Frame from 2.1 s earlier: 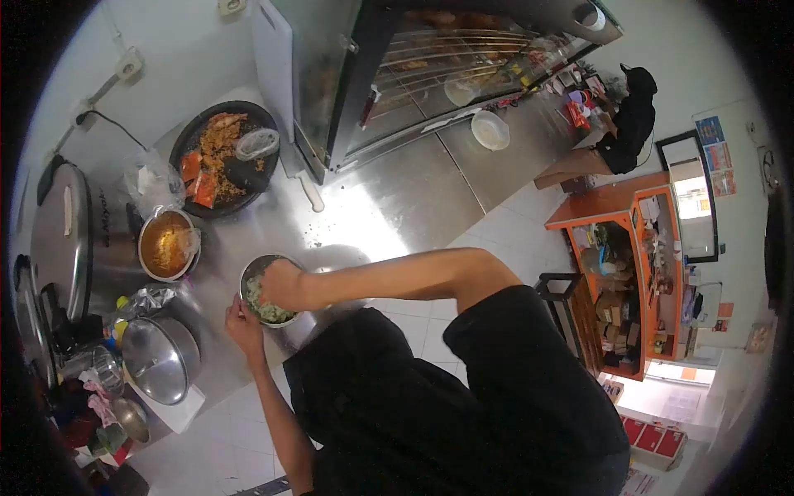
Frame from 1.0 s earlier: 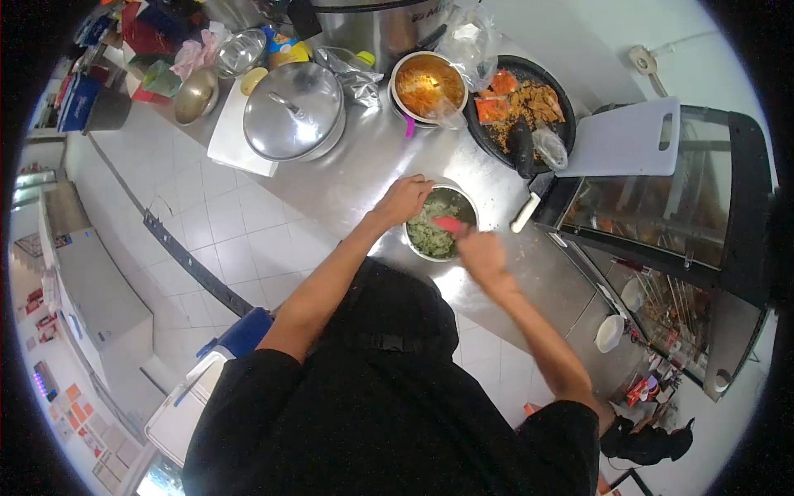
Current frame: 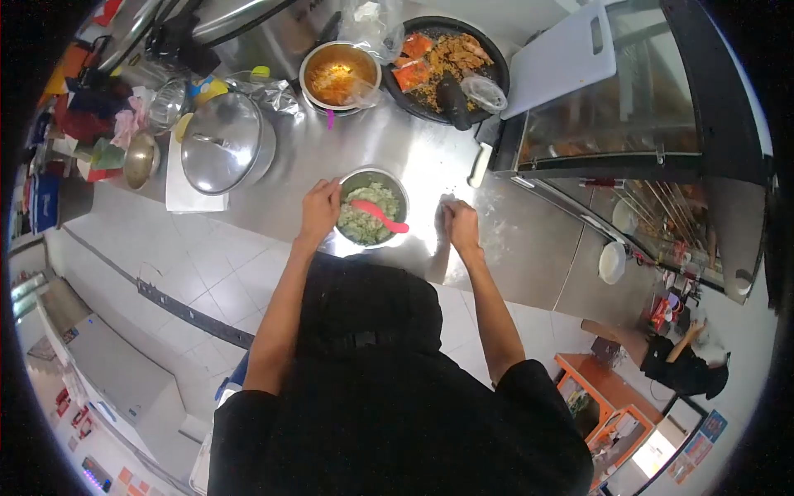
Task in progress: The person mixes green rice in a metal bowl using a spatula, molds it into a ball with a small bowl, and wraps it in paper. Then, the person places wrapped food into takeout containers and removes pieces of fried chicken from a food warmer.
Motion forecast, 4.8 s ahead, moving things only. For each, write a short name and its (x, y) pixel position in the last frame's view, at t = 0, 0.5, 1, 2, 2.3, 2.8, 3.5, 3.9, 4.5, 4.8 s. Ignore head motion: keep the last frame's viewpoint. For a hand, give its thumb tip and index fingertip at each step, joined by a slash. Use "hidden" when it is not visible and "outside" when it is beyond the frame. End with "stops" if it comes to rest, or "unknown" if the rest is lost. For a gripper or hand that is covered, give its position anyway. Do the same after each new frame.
pink rice spatula: (378, 215) (392, 212) (402, 204) (396, 238) (398, 218) (400, 214) (405, 198) (388, 196) (373, 196) (359, 208)
metal bowl of green rice: (372, 207) (391, 207) (393, 211) (387, 217) (382, 212) (385, 205) (381, 204) (378, 205) (362, 209) (363, 206)
left hand: (338, 185)/(343, 175) (364, 179)/(368, 172) (369, 183)/(371, 173) (359, 193)/(361, 182) (349, 195)/(350, 185) (350, 196)/(350, 182) (347, 181)/(350, 172) (346, 184)/(348, 176) (322, 203)/(323, 195) (178, 198)/(183, 192)
right hand: (447, 204)/(447, 193) (389, 221)/(395, 214) (416, 215)/(417, 206) (413, 250)/(413, 247) (410, 230)/(412, 229) (407, 232)/(405, 216) (402, 210)/(412, 213) (394, 213)/(400, 215) (370, 210)/(382, 211) (361, 204)/(369, 203)

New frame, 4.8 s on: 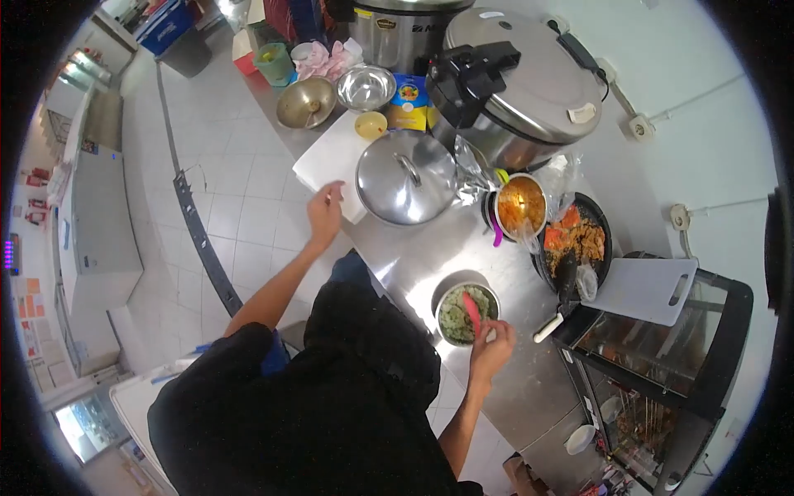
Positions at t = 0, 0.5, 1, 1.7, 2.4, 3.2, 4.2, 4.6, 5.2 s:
steel pot: (406, 184) (392, 169) (331, 68) (331, 68) (331, 68) (331, 68) (444, 227) stops
steel pot lid: (407, 176) (394, 157) (328, 59) (328, 59) (425, 125) (373, 165) (451, 221) stops
small yellow bowl: (370, 125) (370, 125) (370, 125) (370, 125) (423, 216) (457, 223) hidden hidden hidden
small white bowl: (304, 53) (304, 53) (304, 53) (304, 53) (304, 53) (304, 53) (304, 53) (302, 50) (320, 34)
left hand: (339, 184)/(342, 181) (370, 151)/(379, 160) (354, 147)/(359, 138) (350, 175)/(352, 148) (437, 216)/(451, 196) (365, 162)/(369, 154) (447, 212)/(454, 201) (313, 34)/(315, 33) (315, 29)/(314, 27)
right hand: (487, 319)/(491, 321) (441, 249)/(450, 256) (370, 195)/(374, 187) (372, 179)/(385, 169) (403, 215)/(478, 230) (451, 233)/(486, 210) (447, 263)/(466, 275) (422, 279)/(443, 294) (344, 187)/(353, 189)

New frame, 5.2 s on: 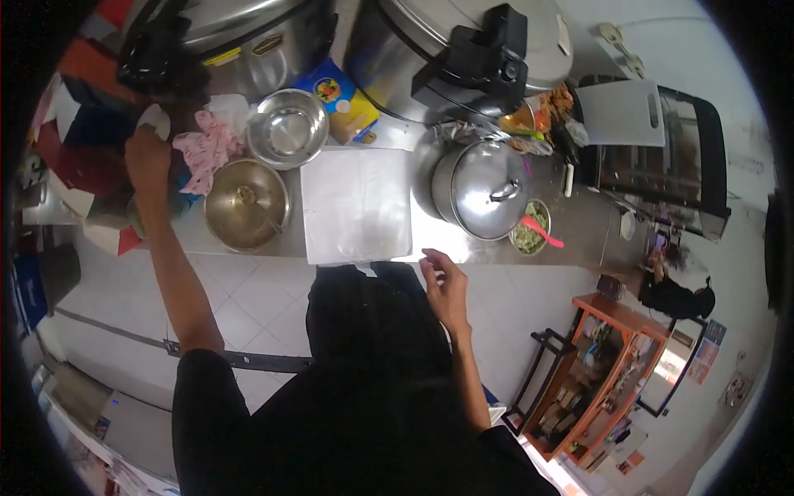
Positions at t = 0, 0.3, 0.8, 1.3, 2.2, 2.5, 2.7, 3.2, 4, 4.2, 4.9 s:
pink rice spatula: (541, 231) (541, 231) (541, 231) (540, 226) (554, 236) (574, 239) (578, 239) (548, 231) (552, 246) (567, 247) (557, 246)
small white bowl: (153, 124) (366, 222) (437, 271) (490, 247) (499, 237) (521, 219) (516, 219) (499, 234) (506, 235) (506, 224) (512, 223)
left hand: (157, 132)/(151, 131) (354, 254)/(369, 243) (437, 243)/(472, 239) (516, 239)/(506, 234) (526, 234)/(516, 228) (539, 210)/(539, 210) (535, 211)/(541, 210) (517, 227)/(518, 225) (529, 231)/(527, 227) (533, 214)/(525, 209) (529, 216)/(536, 213)
right hand: (426, 259)/(426, 250) (416, 218)/(395, 205) (485, 273)/(492, 254) (544, 231)/(544, 225) (556, 238)/(549, 234) (574, 245)/(573, 238) (577, 248)/(574, 242) (547, 241)/(546, 239) (551, 247)/(546, 240) (565, 251)/(562, 244) (559, 258)/(553, 258)

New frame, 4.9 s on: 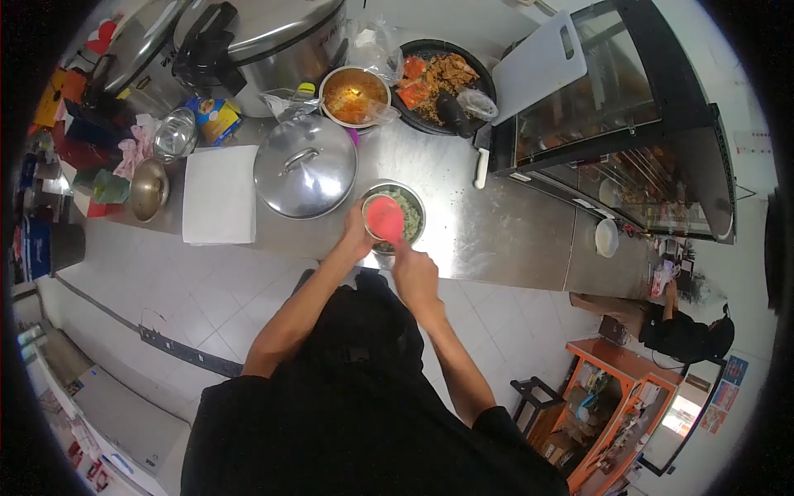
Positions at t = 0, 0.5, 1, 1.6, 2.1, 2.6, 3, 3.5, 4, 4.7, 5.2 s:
pink rice spatula: (390, 226) (393, 233) (380, 216) (410, 214) (412, 218) (408, 216) (422, 209) (381, 209) (425, 216) (401, 222) (398, 201)
small white bowl: (380, 217) (354, 231) (361, 227) (382, 211) (390, 211) (394, 214) (353, 228) (361, 236) (373, 214) (372, 213) (345, 251)
green rice ball: hidden hidden hidden hidden hidden hidden (352, 228) (359, 236) (372, 214) (370, 213) (348, 250)
left hand: (365, 195)/(384, 194) (336, 206)/(351, 206) (342, 205)/(356, 206) (367, 185)/(386, 189) (376, 190)/(398, 190) (378, 192)/(396, 192) (338, 203)/(358, 207) (347, 211)/(362, 214) (352, 193)/(373, 191) (353, 192)/(374, 188) (319, 237)/(334, 224)
right hand: (399, 245)/(398, 248) (412, 244)/(418, 253) (387, 231)/(390, 219) (423, 237)/(424, 215) (424, 232)/(422, 228) (424, 225)/(427, 235) (431, 218)/(432, 223) (393, 217)/(393, 217) (439, 229)/(439, 213) (427, 232)/(419, 241) (368, 234)/(349, 225)

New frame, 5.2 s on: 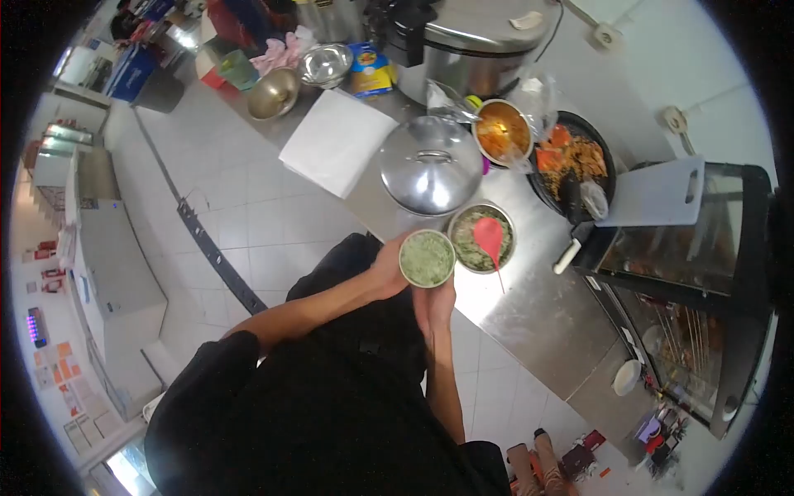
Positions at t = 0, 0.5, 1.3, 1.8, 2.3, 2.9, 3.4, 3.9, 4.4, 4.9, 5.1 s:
small white bowl: (427, 258) (350, 176) (369, 199) (380, 213) stops
green rice ball: (427, 258) (356, 180) (345, 139) stops
left hand: (414, 232)/(433, 230) (306, 166)/(311, 150) (296, 173)/(304, 165) (293, 159)/(299, 156) (297, 155)/(301, 153) (298, 137)/(301, 133) (314, 117)/(314, 112) (319, 160)/(330, 135) stops
right hand: (457, 256)/(443, 238) (361, 156)/(344, 150) (324, 147)/(347, 137) (314, 162)/(322, 147) (313, 164)/(317, 160) (318, 154)/(324, 150) (359, 140)/(362, 145) (368, 163)/(374, 164) (365, 161)/(381, 161) (357, 115)/(368, 106) (351, 110)/(353, 107)

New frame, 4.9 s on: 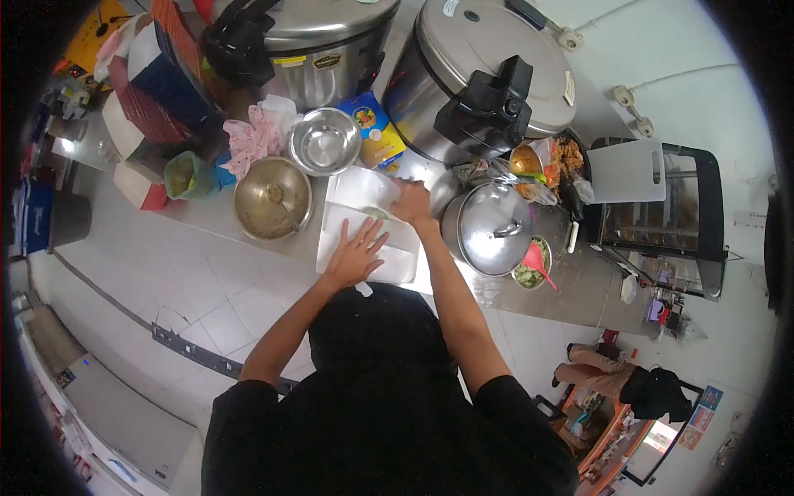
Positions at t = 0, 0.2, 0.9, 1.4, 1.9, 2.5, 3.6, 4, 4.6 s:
white wrapping paper sheet: (371, 213) (369, 218) (372, 230) (373, 227) (371, 230) (368, 249) (196, 244) (165, 233) (101, 186)
left hand: (383, 258)/(387, 230) (381, 258)/(381, 228) (363, 250)/(365, 224) (355, 218)/(361, 207) (351, 227)/(356, 206) (346, 242)/(356, 220) (188, 245)/(195, 227) (152, 234)/(146, 223) (106, 185)/(111, 171)
right hand: (391, 195)/(395, 180) (386, 193)/(385, 188) (381, 248)/(381, 232) (392, 229)/(391, 218) (392, 234)/(391, 221) (387, 240)/(385, 229) (190, 240)/(209, 219) (165, 231)/(172, 212) (104, 172)/(113, 166)

